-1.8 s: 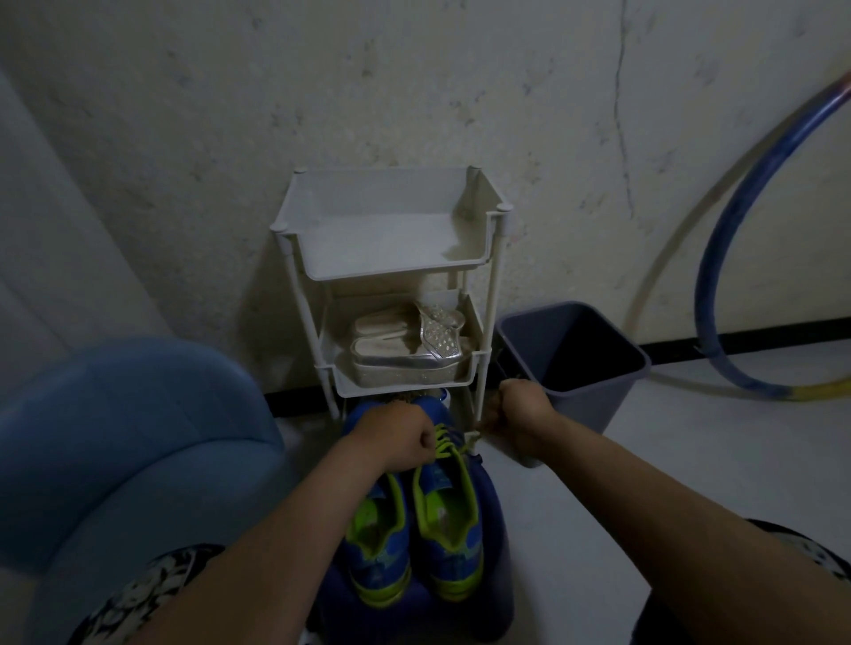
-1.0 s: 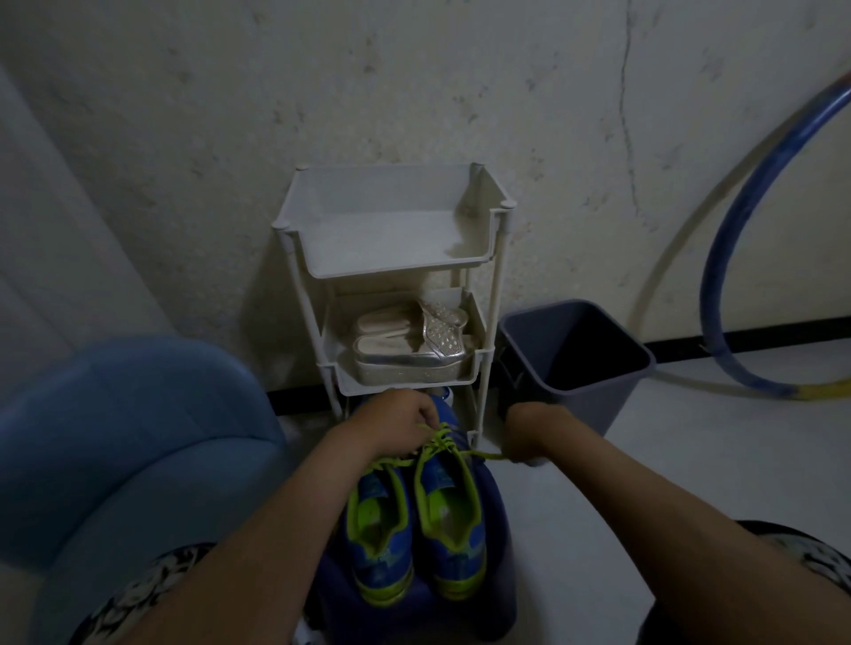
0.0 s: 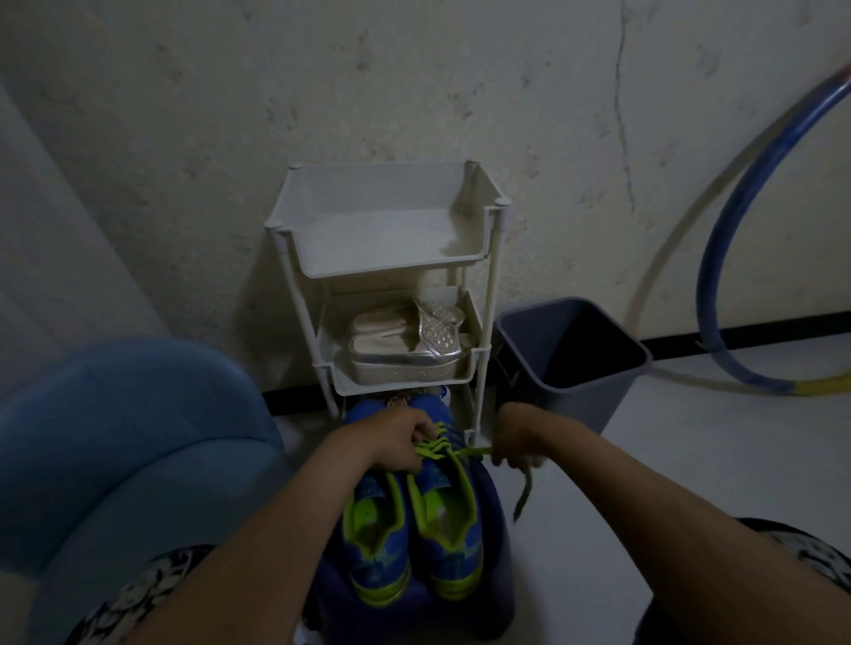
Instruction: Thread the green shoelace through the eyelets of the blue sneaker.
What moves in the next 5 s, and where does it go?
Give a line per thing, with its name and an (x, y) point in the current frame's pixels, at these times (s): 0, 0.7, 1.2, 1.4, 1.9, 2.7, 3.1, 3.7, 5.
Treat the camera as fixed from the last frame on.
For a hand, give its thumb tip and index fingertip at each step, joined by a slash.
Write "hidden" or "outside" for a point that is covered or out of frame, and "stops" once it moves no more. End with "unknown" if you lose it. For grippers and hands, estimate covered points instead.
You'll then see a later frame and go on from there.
green shoelace: (455, 450) (454, 430) (439, 430) (435, 431) (432, 428) (428, 431) (433, 436) (435, 442) (418, 444)
left hand: (419, 468)/(435, 436) (436, 418)/(453, 420) (430, 396)/(434, 416) (408, 383)/(412, 409) (360, 407)/(359, 428) (413, 406)/(406, 424) (427, 414)/(415, 435) (420, 416)/(414, 440) (406, 465)/(411, 468)
right hand: (499, 460)/(510, 461) (445, 403)/(442, 420) (456, 393)/(454, 404) (454, 397)/(454, 407) (472, 406)/(472, 410) (437, 413)/(441, 418) (426, 405)/(429, 421) (437, 427)/(436, 433) (421, 468)/(436, 466)

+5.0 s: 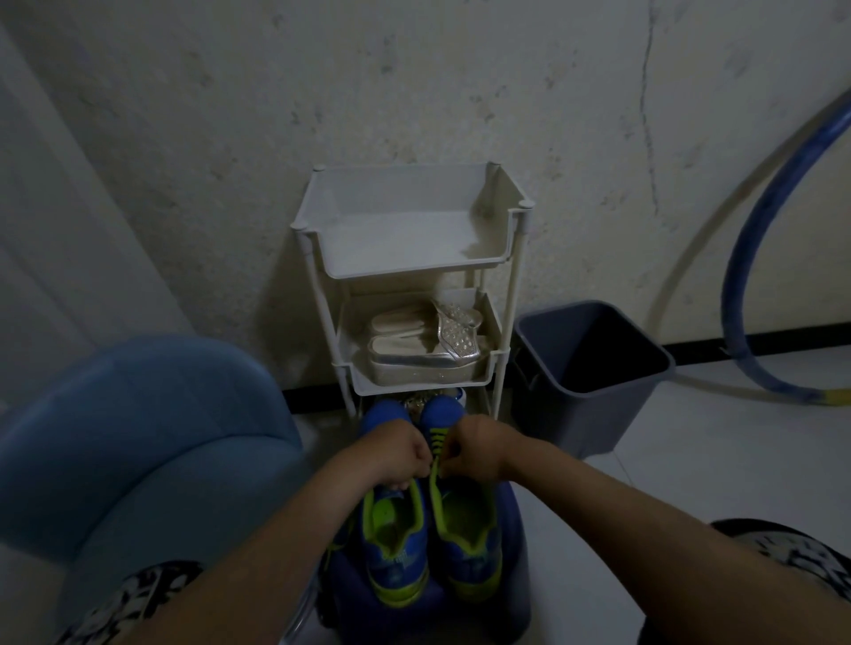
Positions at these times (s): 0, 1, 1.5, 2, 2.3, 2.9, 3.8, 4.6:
green shoelace: (437, 446) (411, 456) (426, 462) (424, 466) (414, 474) (435, 443) (445, 439) (448, 448)
left hand: (425, 466)/(430, 469) (353, 418)/(358, 433) (378, 448)/(369, 460) (366, 467)/(353, 482) (358, 486)/(344, 487) (406, 435)/(405, 450) (418, 422)/(411, 438) (450, 430)/(442, 434)
right hand: (440, 470)/(454, 468) (424, 450)/(419, 454) (424, 441)/(418, 445) (420, 440)/(420, 446) (411, 462)/(420, 462) (402, 392)/(403, 408) (448, 390)/(443, 390) (453, 416)/(457, 436)

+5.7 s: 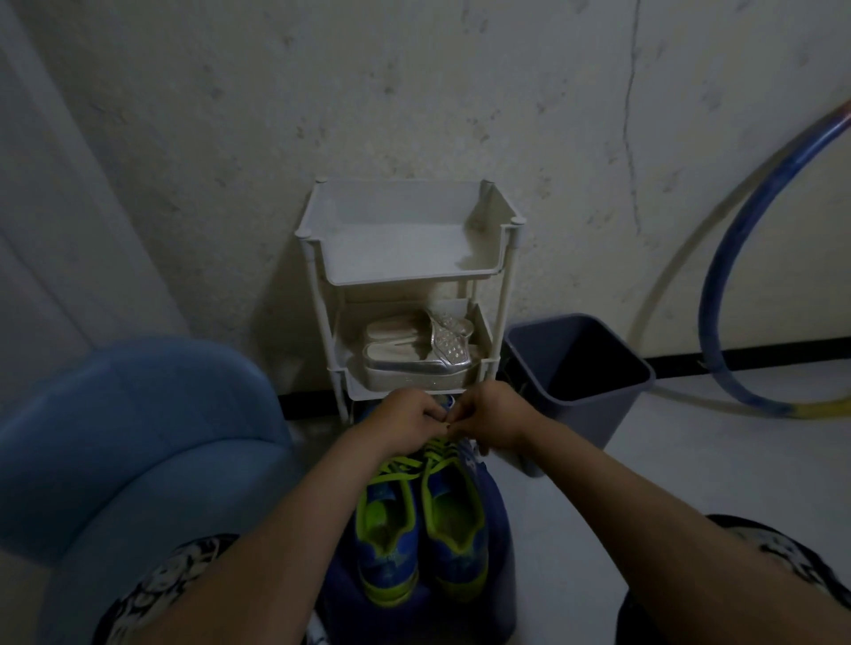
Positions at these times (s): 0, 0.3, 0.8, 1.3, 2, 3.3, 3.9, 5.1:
blue sneaker with green trim: (452, 503) (451, 504) (454, 505) (454, 505) (454, 506) (472, 492) (446, 505) (446, 505)
green shoelace: (440, 450) (439, 450) (456, 449) (464, 451) (463, 449) (463, 450) (445, 454) (438, 454)
left hand: (447, 430)/(448, 436) (440, 431)/(441, 436) (447, 453)/(449, 458) (452, 460)/(446, 472) (462, 468)/(447, 467) (463, 496)/(453, 426) (426, 492)/(440, 431) (415, 464)/(418, 466)
right hand: (452, 433)/(452, 429) (451, 447)/(459, 443) (478, 466)/(477, 467) (473, 466)/(477, 466) (494, 448)/(497, 460) (478, 429)/(481, 439) (482, 458)/(495, 463) (456, 458)/(452, 455)

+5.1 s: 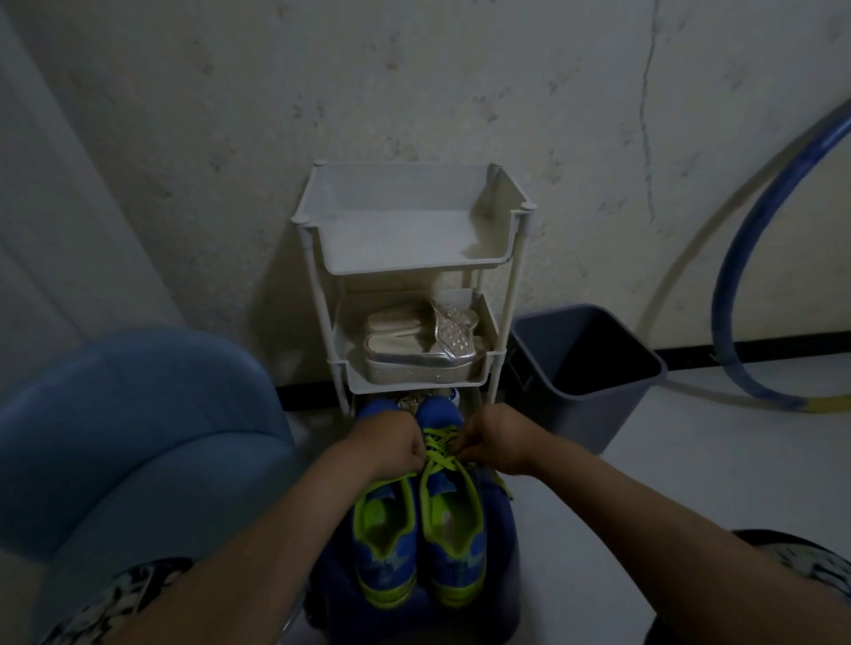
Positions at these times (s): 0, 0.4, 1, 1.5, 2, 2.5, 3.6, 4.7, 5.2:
left hand: (418, 461)/(421, 462) (423, 450)/(418, 461) (430, 444)/(433, 445) (425, 451)/(417, 449) (426, 437)/(428, 441) (426, 441)/(413, 437) (417, 424)/(421, 427) (420, 431)/(415, 435) (420, 432)/(421, 438)
right hand: (460, 455)/(456, 451) (467, 454)/(473, 455) (459, 447)/(456, 446) (464, 445)/(475, 447) (454, 438)/(460, 443) (465, 444)/(476, 446) (466, 423)/(465, 427) (462, 429)/(466, 428) (457, 430)/(458, 434)

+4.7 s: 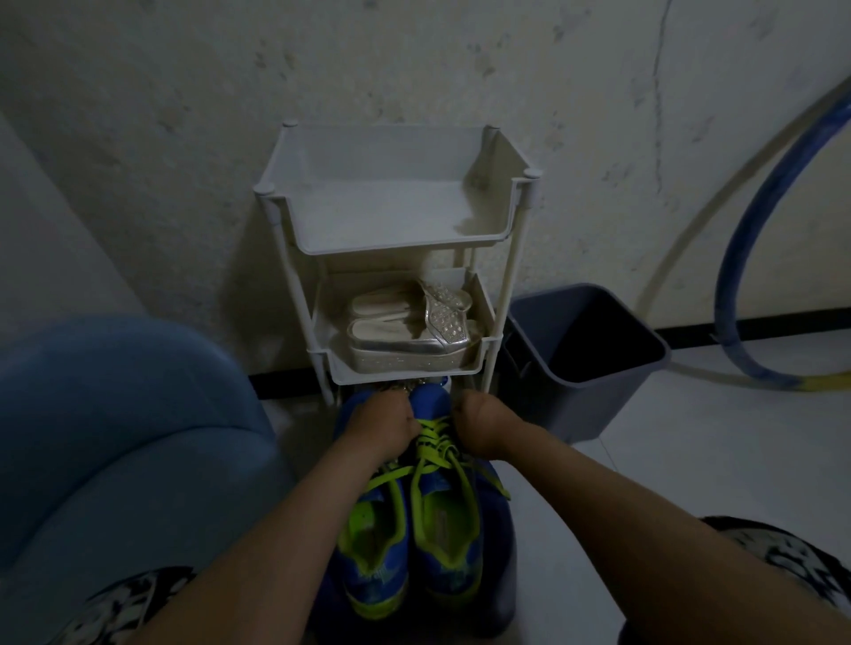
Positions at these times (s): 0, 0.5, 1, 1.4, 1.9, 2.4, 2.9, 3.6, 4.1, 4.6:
left hand: (411, 425)/(405, 431) (411, 428)/(412, 434) (408, 436)/(414, 436) (418, 431)/(422, 432) (413, 418)/(399, 422) (419, 434)/(421, 436) (409, 431)/(411, 434) (403, 437)/(403, 433) (409, 469)/(407, 441) (423, 471)/(409, 444)
right hand: (456, 422)/(460, 420) (451, 425)/(452, 428) (458, 434)/(464, 439) (449, 432)/(456, 437) (454, 420)/(471, 428) (452, 435)/(450, 437) (460, 425)/(476, 435) (463, 438)/(471, 437) (469, 468)/(480, 430) (461, 465)/(455, 435)

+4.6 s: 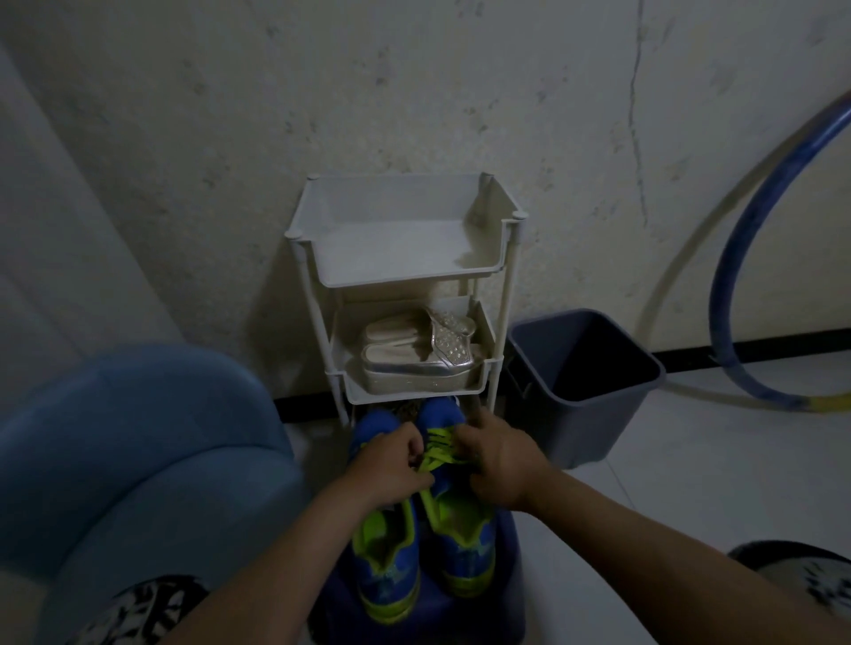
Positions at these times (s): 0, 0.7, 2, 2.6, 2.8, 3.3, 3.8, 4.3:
green shoelace: (443, 450) (443, 450) (446, 456) (436, 433) (445, 429) (443, 435) (447, 434) (456, 430)
left hand: (430, 481)/(418, 457) (443, 457)/(423, 443) (377, 469)/(364, 482) (409, 390)/(432, 380) (439, 399)/(454, 389) (448, 408)/(457, 406) (443, 414)/(456, 410) (450, 417)/(460, 423)
right hand: (466, 475)/(459, 448) (450, 443)/(463, 443) (512, 451)/(506, 448) (469, 407)/(468, 425) (455, 397)/(443, 398) (443, 374)/(433, 372) (443, 377)/(444, 393) (450, 382)/(450, 403)

